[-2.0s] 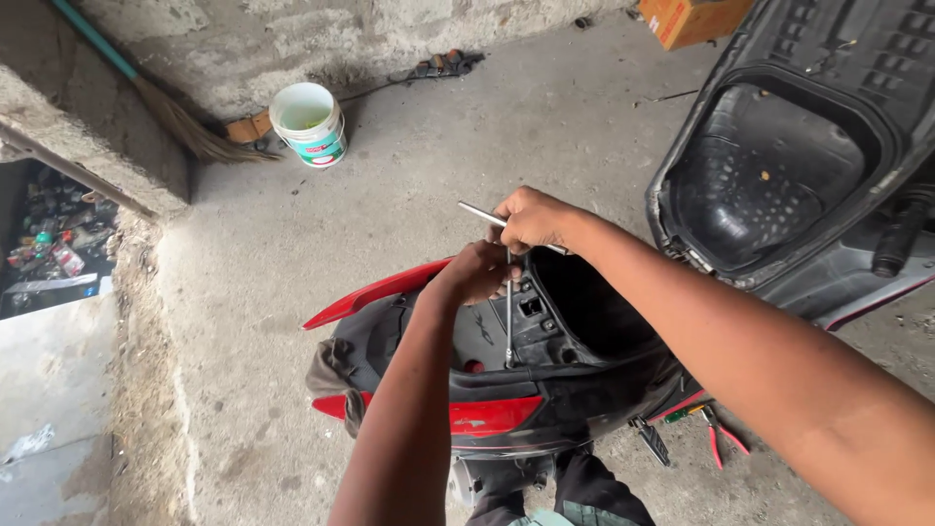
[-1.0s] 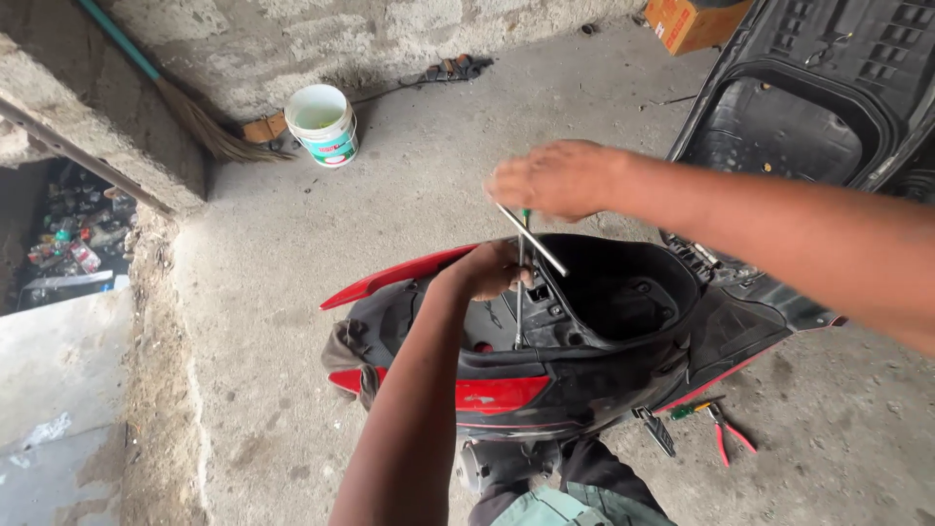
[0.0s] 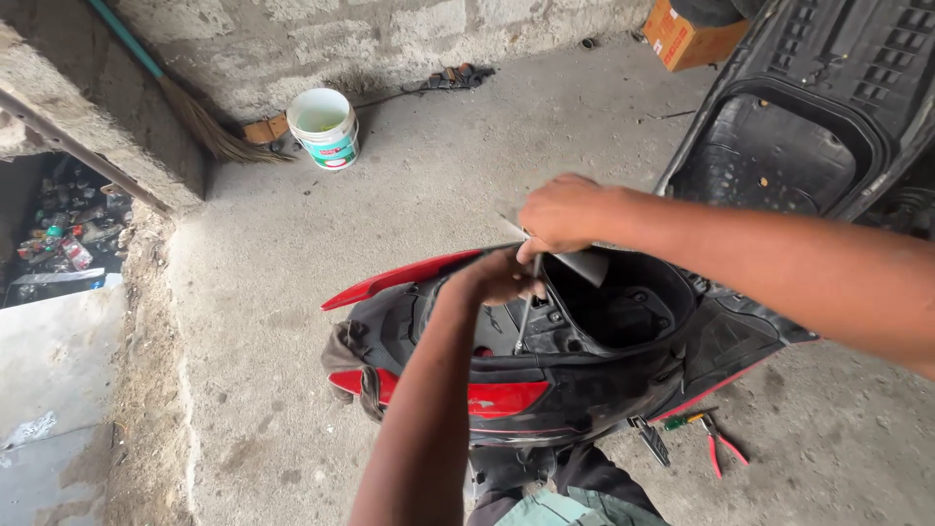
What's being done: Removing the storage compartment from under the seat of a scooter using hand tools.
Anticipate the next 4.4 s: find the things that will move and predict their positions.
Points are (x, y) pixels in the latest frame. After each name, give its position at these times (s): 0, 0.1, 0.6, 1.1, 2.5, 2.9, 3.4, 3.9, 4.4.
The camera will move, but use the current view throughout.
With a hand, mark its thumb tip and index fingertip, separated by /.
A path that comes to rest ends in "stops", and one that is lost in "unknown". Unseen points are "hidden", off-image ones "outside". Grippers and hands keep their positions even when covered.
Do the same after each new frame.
left hand: (539, 287)/(535, 282) (545, 289)/(544, 291) (545, 293)/(544, 296) (543, 293)/(544, 293) (545, 297)/(544, 299) (543, 292)/(543, 288) (535, 292)/(535, 290) (534, 288)/(534, 280) (530, 293)/(535, 291)
right hand: (529, 261)/(552, 232) (514, 243)/(547, 231) (532, 226)/(502, 212) (529, 231)/(497, 224) (509, 244)/(545, 240) (520, 239)/(519, 204) (507, 238)/(549, 237) (521, 238)/(501, 195) (535, 264)/(511, 222)

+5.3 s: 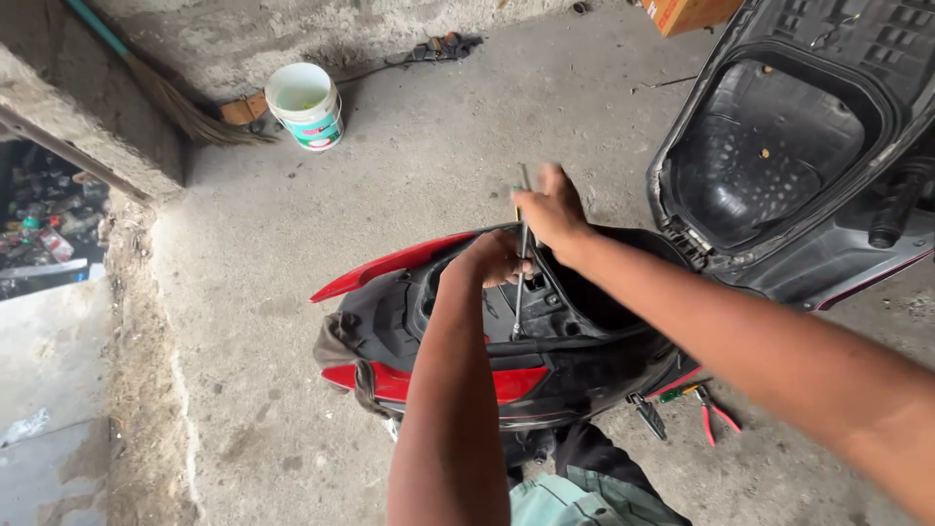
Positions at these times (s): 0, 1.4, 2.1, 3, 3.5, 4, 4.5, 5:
metal T-handle socket wrench: (527, 213) (538, 216) (534, 208) (531, 213) (504, 220) (521, 204) (522, 207) (535, 208)
left hand: (529, 269)/(529, 267) (535, 283)/(536, 275) (530, 276)/(533, 273) (532, 284)/(533, 283) (520, 288)/(523, 284) (535, 262)/(524, 277) (537, 264)/(530, 278) (541, 276)/(530, 270)
right hand: (515, 192)/(535, 173) (544, 190)/(515, 187) (518, 212)/(517, 201) (522, 227)/(521, 212) (505, 222)/(492, 201) (510, 210)/(537, 211) (524, 197)/(505, 189) (508, 204)/(555, 221)

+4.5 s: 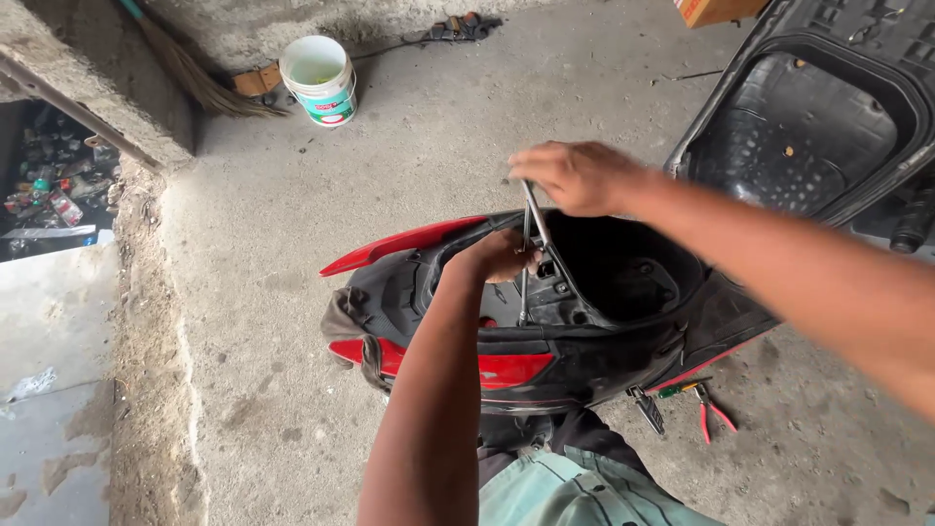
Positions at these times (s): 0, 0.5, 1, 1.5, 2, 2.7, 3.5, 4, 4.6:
metal T-handle socket wrench: (529, 196) (543, 197) (554, 220) (576, 203) (644, 228) (675, 242) (638, 266) (617, 235) (600, 181)
left hand: (541, 255)/(533, 268) (545, 266)/(534, 260) (545, 283)/(544, 272) (565, 271)/(563, 266) (615, 254)/(607, 250) (654, 266)/(653, 257) (656, 276)/(647, 243) (627, 254)/(628, 247) (605, 248)/(603, 250)
right hand: (531, 186)/(512, 176) (516, 192)/(563, 211) (543, 233)/(532, 220) (560, 217)/(551, 207) (634, 238)/(617, 223) (685, 229)/(673, 230) (652, 259)/(645, 246) (629, 229)/(630, 227) (614, 191)/(606, 183)

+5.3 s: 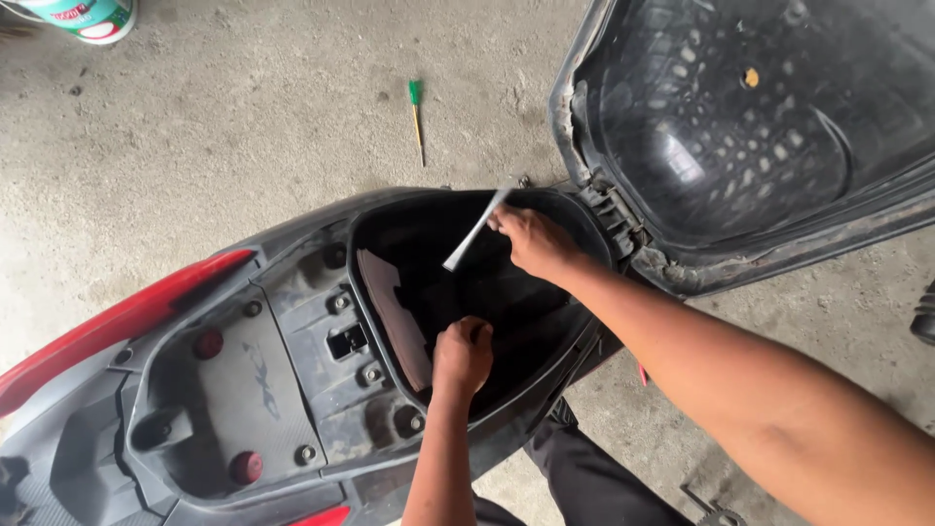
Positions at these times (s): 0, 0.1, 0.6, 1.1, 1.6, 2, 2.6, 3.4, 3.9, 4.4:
metal T-handle socket wrench: (479, 226) (492, 221) (472, 224) (471, 210) (475, 229) (478, 228) (527, 197) (621, 188) (589, 208) (545, 251)
right hand: (511, 232)/(498, 220) (501, 223)/(494, 220) (490, 233)/(487, 219) (498, 221)/(485, 206) (495, 226)/(483, 225) (504, 229)/(488, 226) (531, 220)/(533, 218) (592, 214)/(597, 206) (587, 235)/(578, 227) (545, 263)/(545, 254)

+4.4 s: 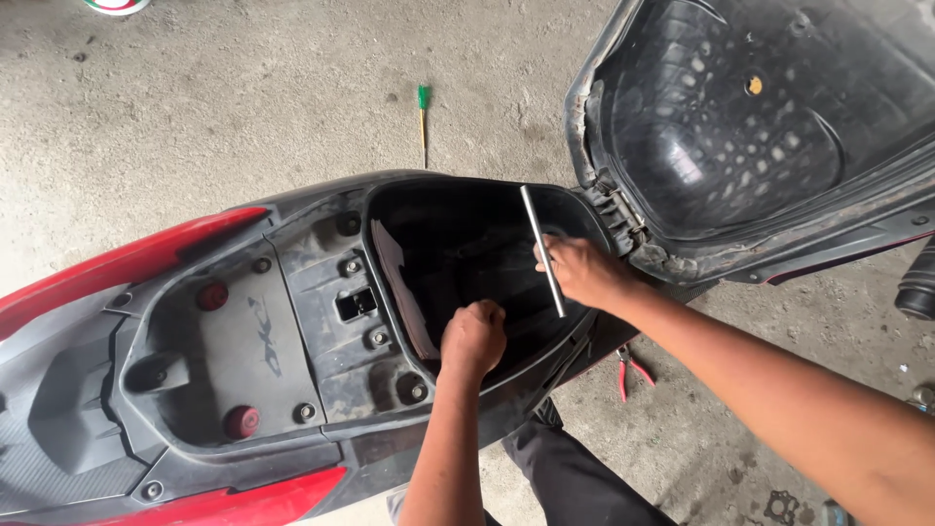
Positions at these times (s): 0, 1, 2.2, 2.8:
metal T-handle socket wrench: (544, 251) (512, 302) (536, 311) (525, 289)
left hand: (497, 309)/(499, 310) (479, 281)/(466, 284) (567, 339)/(581, 325) (545, 302)/(546, 287)
right hand: (544, 263)/(544, 254) (542, 300)/(540, 290) (543, 304)/(547, 290) (544, 307)/(548, 283)

